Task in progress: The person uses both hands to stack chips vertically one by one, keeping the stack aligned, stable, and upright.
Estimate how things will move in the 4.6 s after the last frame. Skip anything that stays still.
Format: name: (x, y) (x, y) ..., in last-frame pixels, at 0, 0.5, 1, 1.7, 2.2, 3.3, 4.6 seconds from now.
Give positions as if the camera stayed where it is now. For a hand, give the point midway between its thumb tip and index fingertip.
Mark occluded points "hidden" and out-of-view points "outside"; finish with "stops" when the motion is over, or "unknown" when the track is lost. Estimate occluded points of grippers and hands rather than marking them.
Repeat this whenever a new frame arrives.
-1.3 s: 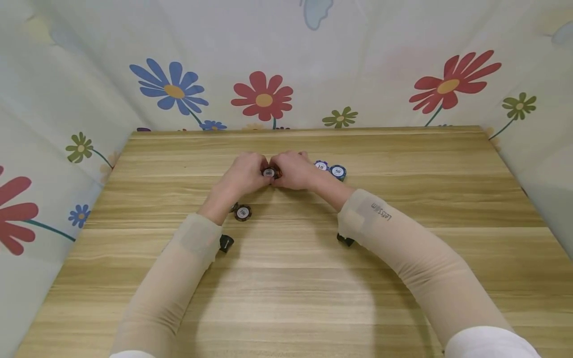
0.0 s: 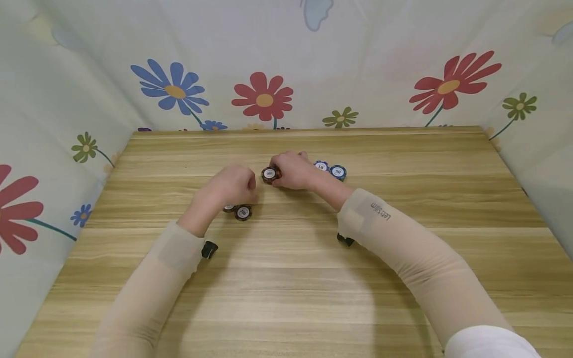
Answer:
dark brown poker chip with white center: (243, 212) (243, 212) (244, 213) (245, 209) (249, 200) (263, 174) (268, 173)
left hand: (258, 196) (258, 209) (255, 213) (249, 210) (253, 203) (269, 176) (273, 173)

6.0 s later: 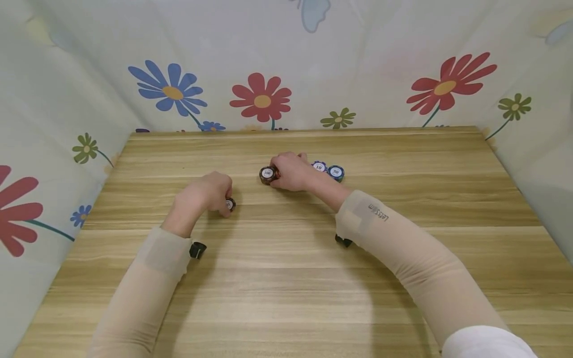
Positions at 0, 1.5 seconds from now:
dark brown poker chip with white center: (228, 204) (252, 175)
left hand: (232, 208) (259, 177)

